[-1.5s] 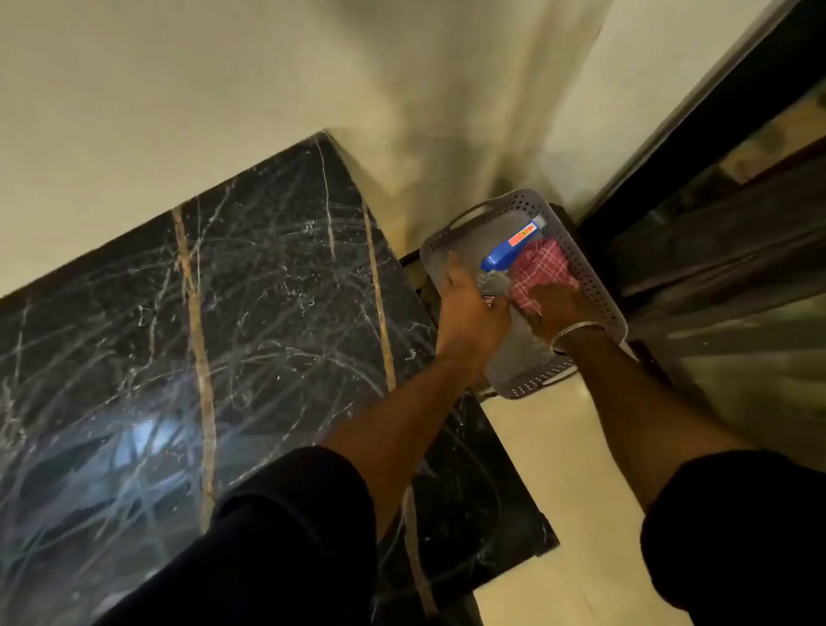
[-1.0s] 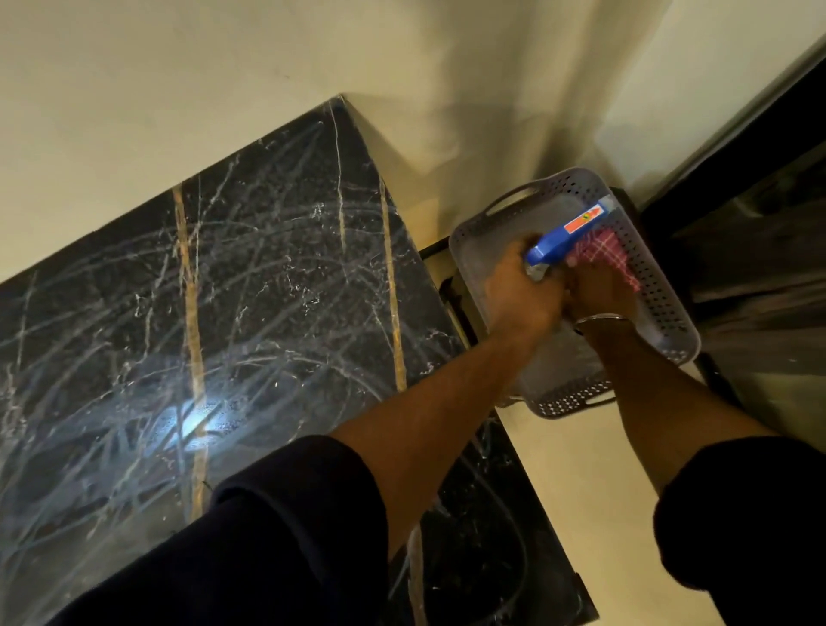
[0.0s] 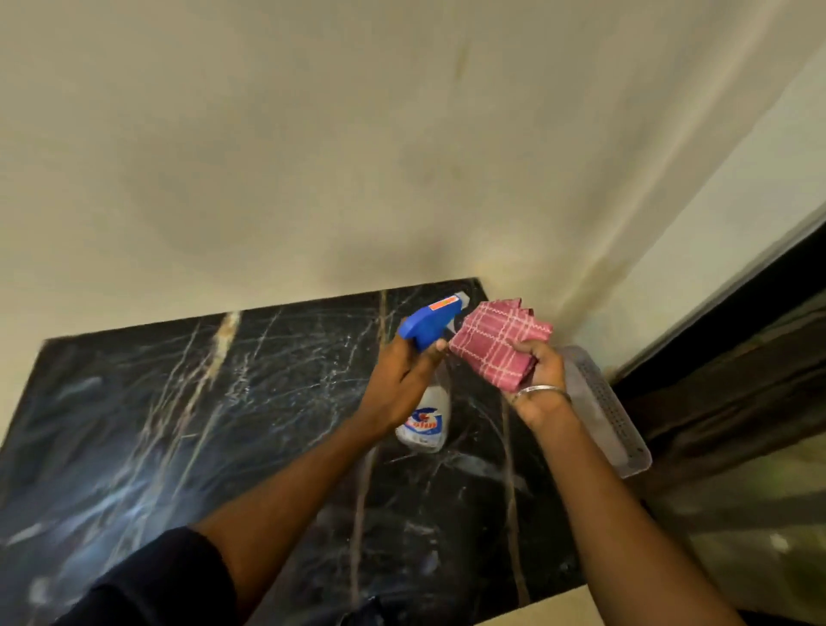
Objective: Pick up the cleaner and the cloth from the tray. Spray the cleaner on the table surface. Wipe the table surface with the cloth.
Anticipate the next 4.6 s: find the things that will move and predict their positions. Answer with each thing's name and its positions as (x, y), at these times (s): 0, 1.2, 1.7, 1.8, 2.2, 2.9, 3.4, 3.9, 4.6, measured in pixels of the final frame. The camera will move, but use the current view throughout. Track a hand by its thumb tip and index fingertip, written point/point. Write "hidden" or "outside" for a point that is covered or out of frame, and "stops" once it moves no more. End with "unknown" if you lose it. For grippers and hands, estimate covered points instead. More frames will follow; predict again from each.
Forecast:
Colin spray bottle with blue trigger: (430, 398) (59, 610) (109, 598) (114, 594) (146, 570) (57, 537) outside outside outside
pink checked cloth: (498, 342) (275, 418) (301, 401) (305, 398) (309, 390) (253, 389) (164, 377) (144, 356) (97, 349)
left hand: (440, 344)/(441, 339) (142, 465)/(136, 456) (178, 448)/(171, 449) (187, 444)/(183, 442) (213, 425)/(204, 433) (126, 412)/(130, 416) (53, 402)/(34, 414) outside outside
right hand: (509, 347)/(507, 332) (298, 410)/(283, 401) (321, 394)/(313, 380) (325, 390)/(316, 376) (331, 381)/(320, 371) (268, 382)/(259, 373) (156, 382)/(182, 352) (119, 388)/(143, 357) (96, 381)/(92, 348)

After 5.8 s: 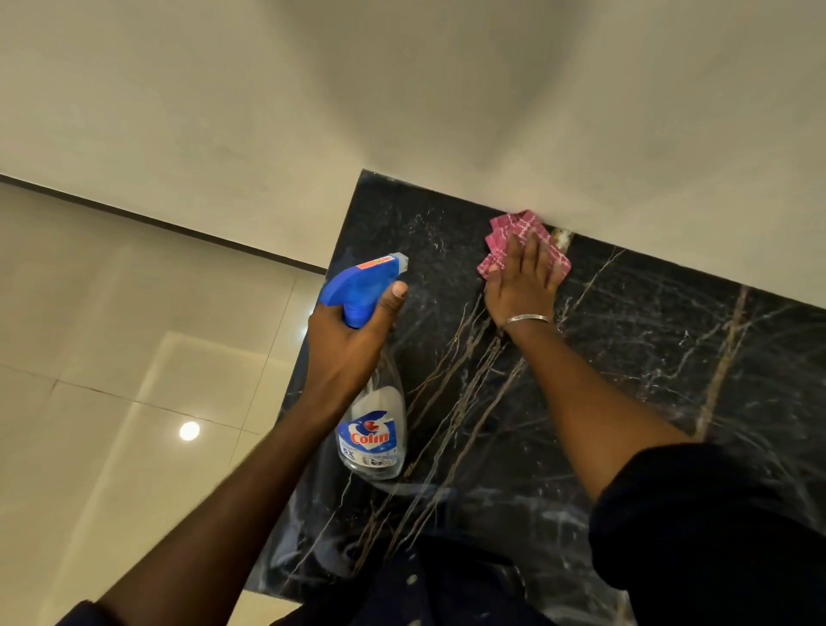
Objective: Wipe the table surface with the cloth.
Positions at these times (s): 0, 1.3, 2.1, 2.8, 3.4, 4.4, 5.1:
Colin spray bottle with blue trigger: (378, 391) (257, 490) (240, 519) (246, 500) (285, 482) (308, 449) (307, 447)
pink checked cloth: (521, 247) (359, 234) (334, 284) (388, 264) (390, 345) (495, 317) (432, 317)
left hand: (391, 284)/(380, 288) (293, 350)/(276, 385) (272, 375)/(260, 406) (288, 363)/(275, 384) (340, 357)/(318, 377) (378, 340)/(351, 351) (377, 334)/(347, 350)
right hand: (497, 270)/(520, 235) (348, 271)/(343, 225) (321, 325)/(314, 277) (376, 299)/(374, 256) (374, 385)/(377, 339) (469, 351)/(484, 310) (413, 355)/(419, 311)

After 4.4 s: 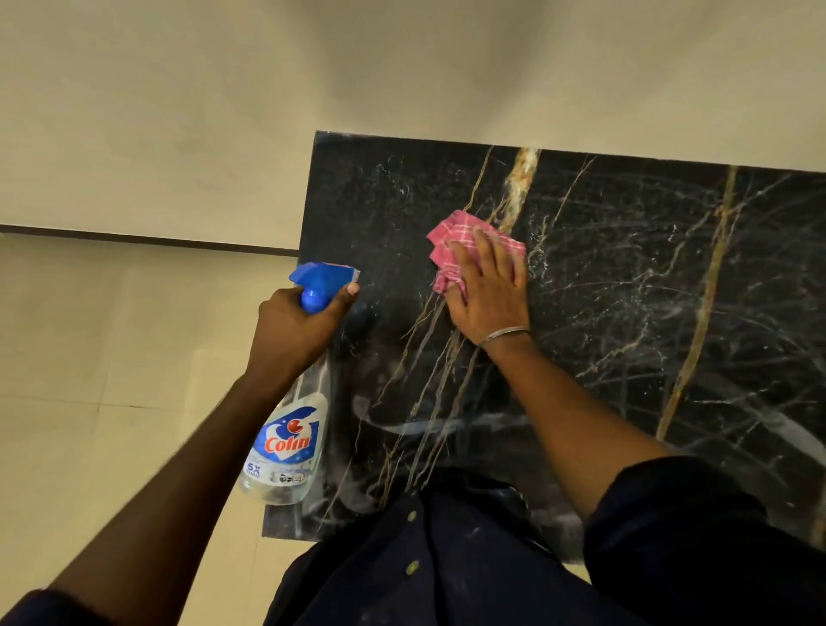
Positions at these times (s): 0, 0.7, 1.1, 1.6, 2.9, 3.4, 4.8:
Colin spray bottle with blue trigger: (303, 396) (302, 394) (315, 396) (354, 346) (377, 367) (416, 428) (499, 430)
pink checked cloth: (471, 248) (410, 261) (490, 220) (512, 210) (468, 233) (574, 274) (575, 268)
left hand: (348, 282)/(330, 302) (346, 277)/(326, 302) (353, 279)/(337, 302) (397, 232)/(377, 250) (418, 240)/(397, 259) (474, 299)/(449, 319) (569, 299)/(531, 318)
right hand: (452, 287)/(460, 244) (397, 301)/(396, 257) (458, 252)/(478, 211) (492, 240)/(505, 199) (460, 268)/(452, 226) (599, 257)/(570, 253) (586, 269)/(585, 231)

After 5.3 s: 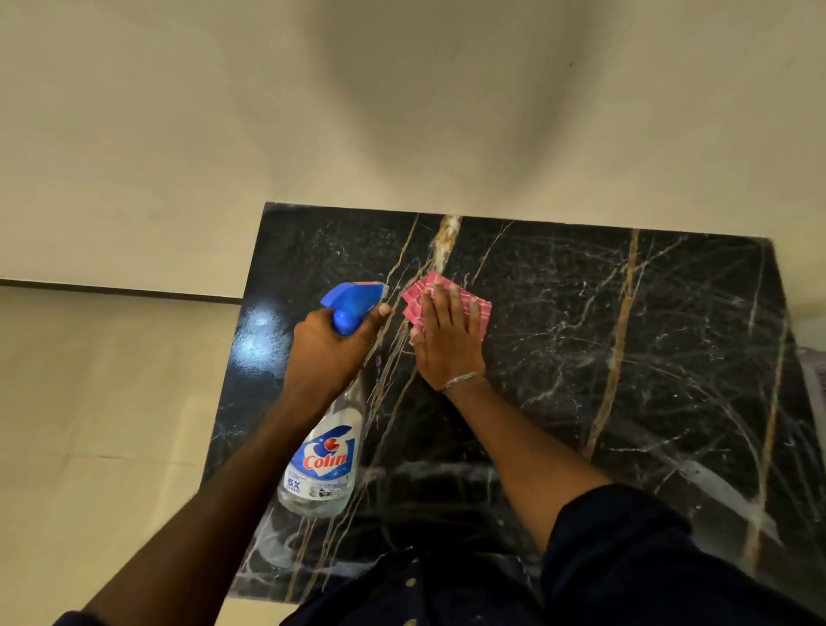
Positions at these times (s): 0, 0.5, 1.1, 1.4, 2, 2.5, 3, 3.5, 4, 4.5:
Colin spray bottle with blue trigger: (339, 413) (335, 368) (340, 368) (333, 379) (284, 410) (229, 472) (190, 511) (164, 528) (158, 545) (142, 571)
pink checked cloth: (443, 302) (512, 267) (431, 258) (510, 247) (523, 277) (419, 328) (323, 351) (303, 355) (306, 366) (267, 381)
left hand: (385, 302)/(362, 326) (370, 271)/(357, 287) (382, 270)/(366, 286) (370, 276)/(357, 292) (330, 309)/(319, 316) (282, 367)/(273, 370) (237, 400)/(230, 414) (199, 414)/(193, 432) (191, 426)/(188, 449) (173, 445)/(173, 468)
right hand: (415, 330)/(427, 294) (494, 287)/(502, 259) (423, 283)/(426, 253) (482, 258)/(505, 233) (501, 296)/(521, 270) (406, 353)/(413, 318) (306, 384)/(311, 340) (288, 393)/(292, 348) (309, 402)/(296, 364) (272, 415)/(252, 379)

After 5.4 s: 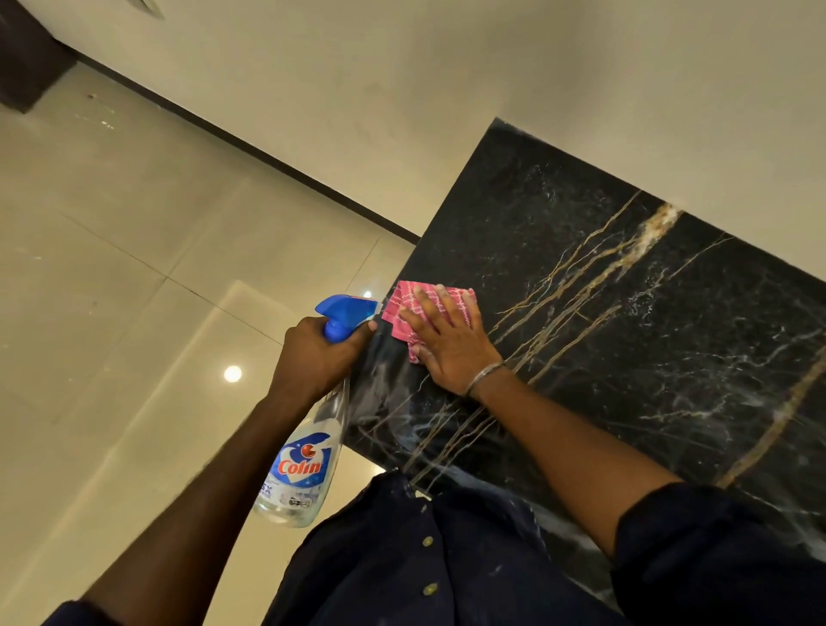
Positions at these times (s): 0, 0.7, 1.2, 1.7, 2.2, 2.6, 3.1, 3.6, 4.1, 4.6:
Colin spray bottle with blue trigger: (321, 421) (333, 435) (333, 434) (364, 415) (379, 400) (394, 416) (394, 414) (390, 381) (433, 353) (442, 348)
pink checked cloth: (423, 311) (420, 339) (440, 356) (441, 337) (464, 338) (499, 363) (504, 338) (506, 335) (591, 360) (550, 321)
left hand: (368, 320)/(352, 342) (378, 329)/(359, 354) (382, 328)/(363, 351) (429, 322)/(405, 340) (454, 316)/(429, 326) (473, 333)/(446, 339) (482, 339)/(453, 333) (479, 312)/(456, 304) (530, 293)/(503, 280) (545, 291)/(514, 279)
right hand: (414, 344)/(406, 305) (412, 374)/(401, 333) (438, 394)/(425, 352) (418, 375)/(417, 336) (437, 372)/(440, 328) (480, 401)/(483, 354) (478, 368)/(480, 325) (475, 362)/(490, 319) (566, 386)/(578, 349) (526, 344)/(531, 308)

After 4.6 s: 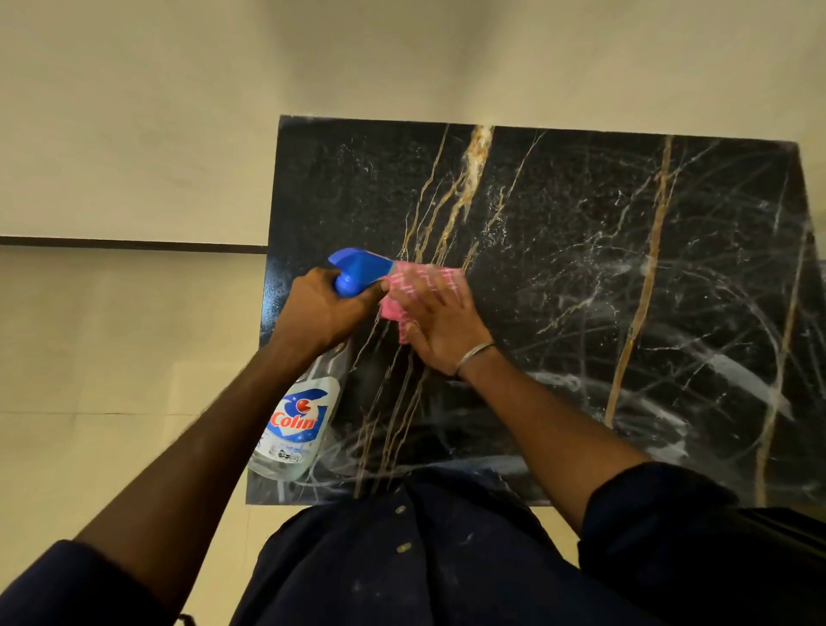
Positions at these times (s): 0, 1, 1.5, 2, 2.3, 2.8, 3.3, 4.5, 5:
Colin spray bottle with blue trigger: (314, 379) (290, 390) (276, 402) (263, 432) (249, 448) (250, 449) (252, 456) (221, 484) (208, 502)
pink checked cloth: (418, 290) (502, 295) (470, 337) (398, 344) (442, 350) (382, 358) (369, 348) (373, 361) (340, 394)
left hand: (378, 278)/(355, 276) (345, 290)/(329, 294) (333, 299)/(316, 299) (324, 329)/(309, 327) (301, 343)/(286, 339) (298, 346)/(280, 342) (302, 351)/(284, 346) (264, 377)/(246, 382) (248, 384)/(232, 399)
right hand: (407, 323)/(397, 287) (480, 324)/(492, 284) (458, 367)/(459, 325) (385, 381)/(379, 336) (435, 388)/(428, 343) (386, 396)/(368, 355) (367, 389)/(349, 348) (369, 402)/(366, 351) (356, 434)/(333, 388)

